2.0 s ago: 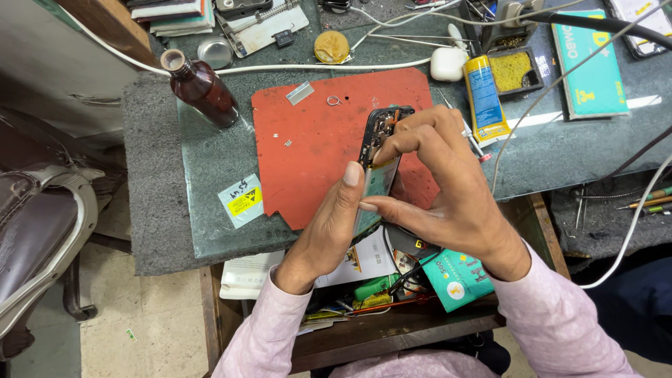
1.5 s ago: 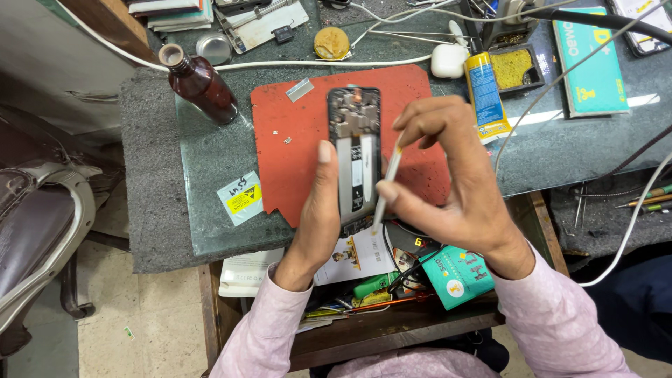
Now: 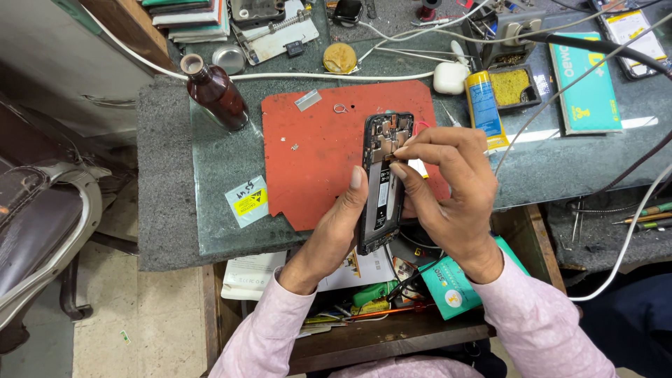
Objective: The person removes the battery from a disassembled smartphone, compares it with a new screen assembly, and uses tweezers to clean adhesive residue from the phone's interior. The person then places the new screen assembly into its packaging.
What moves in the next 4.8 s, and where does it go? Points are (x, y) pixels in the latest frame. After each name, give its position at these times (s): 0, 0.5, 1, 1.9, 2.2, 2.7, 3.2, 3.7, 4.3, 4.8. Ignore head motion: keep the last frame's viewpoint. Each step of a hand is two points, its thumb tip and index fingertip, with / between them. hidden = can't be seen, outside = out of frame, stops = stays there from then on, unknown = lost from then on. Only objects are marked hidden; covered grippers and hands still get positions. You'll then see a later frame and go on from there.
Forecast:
black disassembled phone chassis: (384, 181) (391, 184) (375, 165) (338, 151) (334, 153) (328, 157) (334, 154) (328, 148) (346, 150) (377, 129)
left hand: (355, 173)/(409, 175) (363, 177)/(413, 191) (329, 155)/(397, 164) (291, 147)/(360, 149) (289, 152)/(358, 147) (288, 149)/(355, 143) (286, 145)/(362, 146) (282, 146)/(345, 121) (311, 155)/(361, 124) (314, 158)/(365, 136)
right hand: (393, 165)/(403, 152) (399, 170)/(414, 159) (404, 195)/(422, 172) (364, 213)/(356, 200) (364, 211)/(357, 200) (368, 214)/(362, 196) (367, 207)/(364, 194) (361, 213)/(373, 153) (362, 207)/(389, 143) (384, 197)/(432, 138)

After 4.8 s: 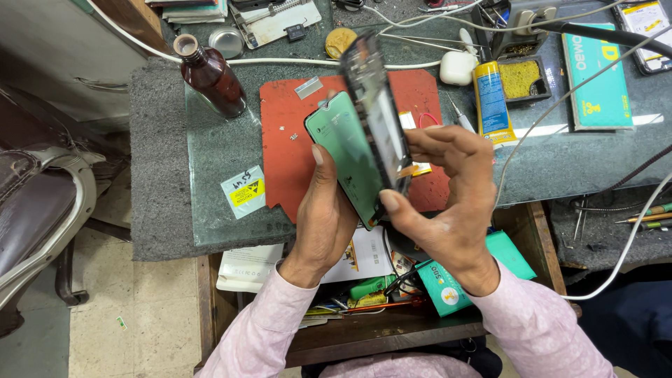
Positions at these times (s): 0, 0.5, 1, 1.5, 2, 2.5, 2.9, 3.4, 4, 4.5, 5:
black disassembled phone chassis: (378, 121) (479, 76) (394, 124) (383, 107) stops
green-backed screen assembly: (344, 155) (345, 161) (326, 159) (341, 157) (345, 145) (342, 145) (337, 145) stops
left hand: (312, 151)/(366, 128) (296, 144)/(352, 115) (269, 140)/(324, 88) (296, 133)/(365, 125) (301, 128)/(366, 115) (294, 125)/(369, 121) (289, 126)/(366, 120) stops
right hand: (383, 193)/(436, 133) (447, 158)/(484, 102) (393, 166)/(414, 120) (380, 191)/(389, 149) (354, 221)/(359, 189) (362, 214)/(353, 201) (352, 212)/(349, 201) (355, 210)/(350, 199) stops

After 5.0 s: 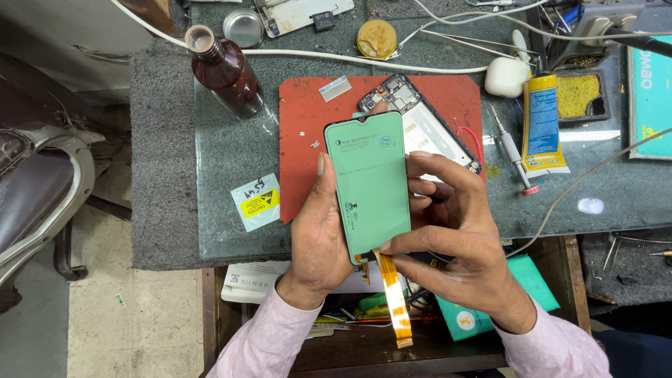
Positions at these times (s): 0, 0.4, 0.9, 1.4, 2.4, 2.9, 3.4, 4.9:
green-backed screen assembly: (369, 185) (368, 186) (366, 186) (367, 186) (375, 200) (362, 208) (354, 212) (354, 217)
teal HD+ screen sleeve: (488, 305) (488, 305) (488, 305) (488, 305) (488, 305) (488, 305) (488, 305) (472, 323)
teal HD+ Combo box: (651, 99) (651, 99) (651, 99) (651, 99) (651, 99) (651, 99) (665, 123) (662, 170)
left hand: (316, 159)/(403, 154) (316, 160)/(401, 155) (314, 162)/(400, 157) (315, 161)/(400, 155) (322, 169)/(402, 154) (334, 183)/(370, 153) (372, 213)/(374, 162) (352, 196)/(387, 169)
right hand: (382, 260)/(385, 248) (380, 259)/(384, 248) (382, 262)/(387, 250) (382, 261)/(389, 248) (410, 226)/(432, 186) outside (660, 187)/outside (518, 360)/(493, 300)

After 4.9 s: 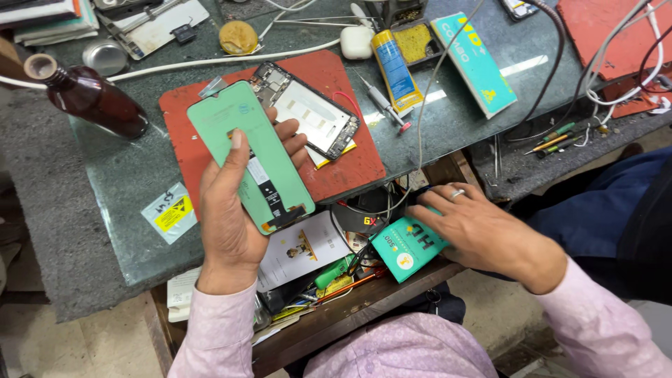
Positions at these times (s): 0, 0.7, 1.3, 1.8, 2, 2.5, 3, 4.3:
green-backed screen assembly: (251, 158) (253, 151) (258, 144) (282, 157) (294, 146) (349, 81) (381, 64) (351, 105)
teal HD+ screen sleeve: (412, 244) (331, 100) (314, 157) (322, 131) (326, 116) (287, 155) (314, 196) (332, 235)
left hand: (235, 133)/(268, 113) (231, 138)/(256, 100) (238, 125)/(261, 94) (266, 140)/(296, 126) (237, 141)/(290, 113) (280, 138)/(241, 96) (313, 182)/(339, 150) (353, 218)/(373, 199)
right hand: (442, 247)/(408, 207) (328, 149)/(356, 72) (325, 133)/(317, 122) (305, 195)/(308, 90) (311, 180)/(320, 72) (344, 124)/(371, 34) (372, 101)/(396, 27) (353, 149)/(396, 30)

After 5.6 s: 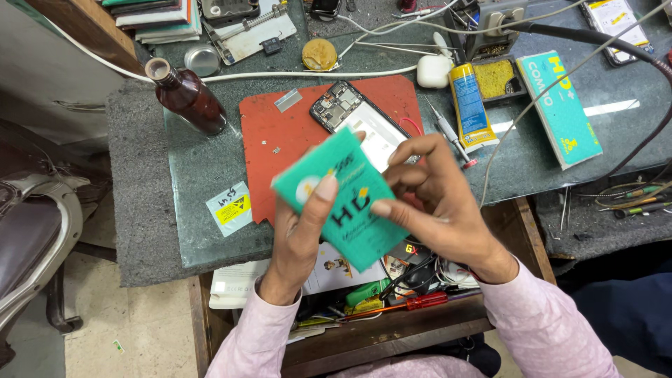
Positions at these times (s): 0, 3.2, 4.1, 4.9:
black disassembled phone chassis: (359, 121) (359, 121) (353, 150) (350, 148)
left hand: (332, 184)/(352, 155) (271, 157)/(283, 136) (299, 155)/(267, 101) (306, 154)/(279, 108)
right hand: (381, 207)/(398, 162) (282, 52)/outside (392, 164)/(357, 150) (400, 129)/(365, 135)

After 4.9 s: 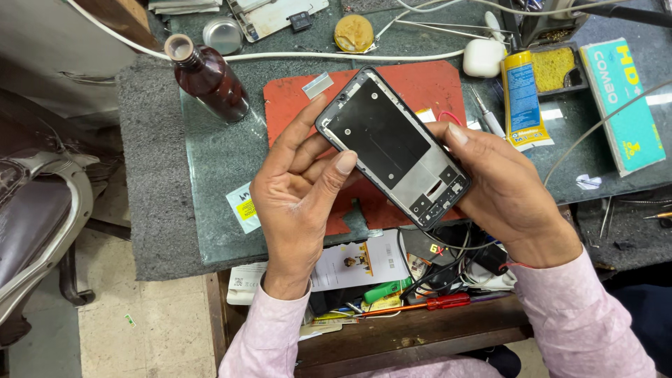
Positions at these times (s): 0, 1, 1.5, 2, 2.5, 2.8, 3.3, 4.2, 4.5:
black disassembled phone chassis: (392, 147) (396, 198) (395, 201) (419, 161) (415, 164) (413, 164) (411, 160) stops
white battery with yellow edges: (425, 117) (425, 117) (442, 134) (423, 83) stops
metal tweezers: (441, 28) (441, 28) (441, 28) (437, 24) (473, 17) (514, 129) (441, 216) (413, 233) (415, 235)
left hand: (351, 158)/(320, 102) (385, 246)/(350, 169) (386, 248)/(356, 169) (421, 204)/(378, 137) (401, 217)/(359, 127) (398, 228)/(344, 138) (385, 225)/(338, 159) (386, 233)/(340, 163) (390, 236)/(342, 166)
right hand: (458, 131)/(411, 134) (461, 110)/(453, 75) (450, 144)/(446, 88) (484, 4)/outside outside (484, 118)/(499, 105) (400, 190)/(406, 175) (371, 195)/(379, 180) (375, 195)/(384, 182)

